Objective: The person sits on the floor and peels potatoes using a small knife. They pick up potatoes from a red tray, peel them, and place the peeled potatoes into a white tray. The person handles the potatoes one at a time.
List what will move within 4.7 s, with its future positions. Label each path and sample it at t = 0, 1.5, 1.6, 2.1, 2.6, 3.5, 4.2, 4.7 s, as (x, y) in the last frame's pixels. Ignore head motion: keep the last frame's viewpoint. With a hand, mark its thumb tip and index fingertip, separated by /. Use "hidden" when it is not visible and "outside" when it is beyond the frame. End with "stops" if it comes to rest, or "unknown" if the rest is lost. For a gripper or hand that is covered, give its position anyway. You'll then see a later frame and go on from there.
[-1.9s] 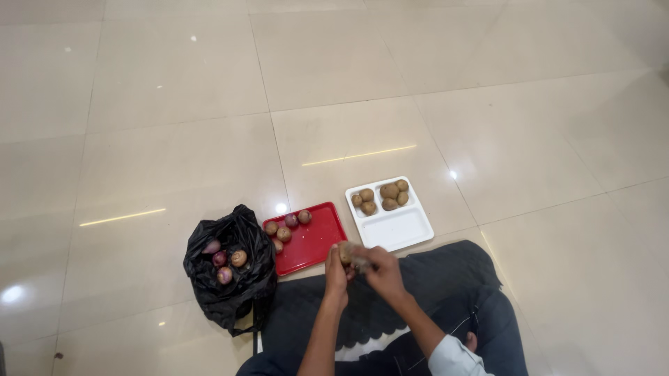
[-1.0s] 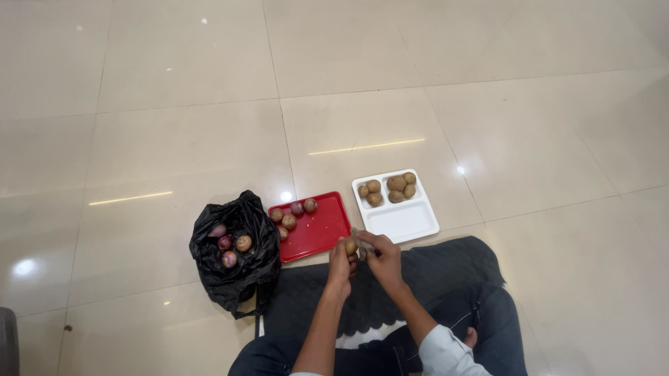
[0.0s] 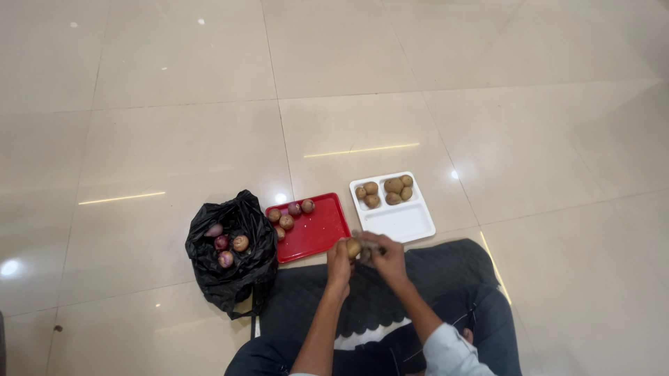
small gray cloth: (366, 249) (363, 258) (352, 257) (359, 250) (350, 253) (360, 249) stops
left hand: (340, 239)/(354, 245) (338, 236)/(347, 244) (332, 235)/(344, 242) (333, 235)/(351, 248) (332, 233)/(346, 238) (335, 236)/(346, 233) (340, 235)/(353, 237) (336, 235)/(350, 237)
right hand: (370, 248)/(361, 233) (372, 263)/(356, 249) (370, 266)/(353, 252) (368, 257)/(355, 237) (361, 261)/(348, 242) (370, 256)/(359, 236) (374, 260)/(360, 241) (372, 260)/(357, 241)

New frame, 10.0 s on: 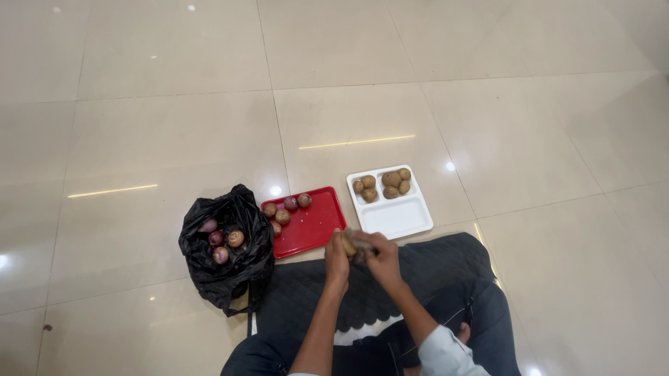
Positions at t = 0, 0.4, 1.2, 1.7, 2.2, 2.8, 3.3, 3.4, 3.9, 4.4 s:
right hand: (365, 249)/(353, 233) (369, 250)/(355, 230) (361, 258)/(347, 242) (367, 249)/(353, 234) (360, 257)/(344, 246) (363, 260)/(348, 244) (364, 254)/(352, 237) (360, 259)/(348, 245) (366, 257)/(351, 241) (367, 254)/(355, 234)

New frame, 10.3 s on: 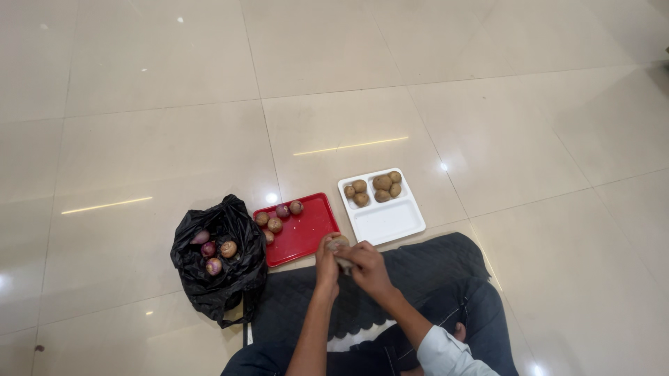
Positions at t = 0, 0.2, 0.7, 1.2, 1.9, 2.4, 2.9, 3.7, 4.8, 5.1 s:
small gray cloth: (342, 254) (353, 249) (346, 252) (351, 250) (350, 247) (355, 247) stops
left hand: (329, 238)/(340, 234) (329, 237)/(345, 239) (325, 235)/(346, 249) (328, 236)/(344, 238) (328, 238)/(341, 235) (336, 239)/(338, 229) (341, 237)/(342, 226) (345, 241)/(344, 229) (332, 238)/(348, 242) (332, 238)/(345, 246)
right hand: (358, 262)/(340, 249) (361, 256)/(347, 239) (356, 256)/(344, 242) (358, 254)/(345, 240) (358, 254)/(347, 239) (361, 248)/(352, 233) (359, 248)/(353, 232) (365, 249)/(355, 233) (369, 255)/(355, 237) (365, 254)/(350, 237)

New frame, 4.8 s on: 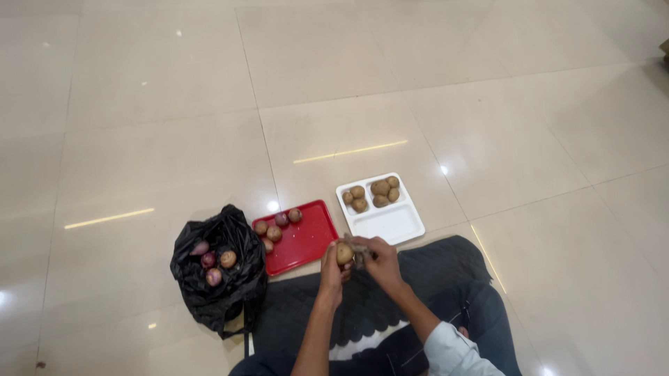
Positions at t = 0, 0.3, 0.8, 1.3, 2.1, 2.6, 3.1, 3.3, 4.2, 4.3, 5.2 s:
small gray cloth: (359, 252) (357, 253) (339, 256) (356, 251) (348, 262) (363, 258) (351, 266) (356, 256) (342, 258) (352, 251) (352, 257)
right hand: (367, 259)/(353, 241) (364, 257)/(349, 241) (355, 263)/(339, 252) (361, 256)/(348, 240) (363, 269)/(347, 255) (365, 259)/(353, 248) (360, 269)/(346, 257) (364, 261)/(349, 244) (356, 263)/(341, 246) (359, 258)/(348, 240) (363, 261)/(348, 244)

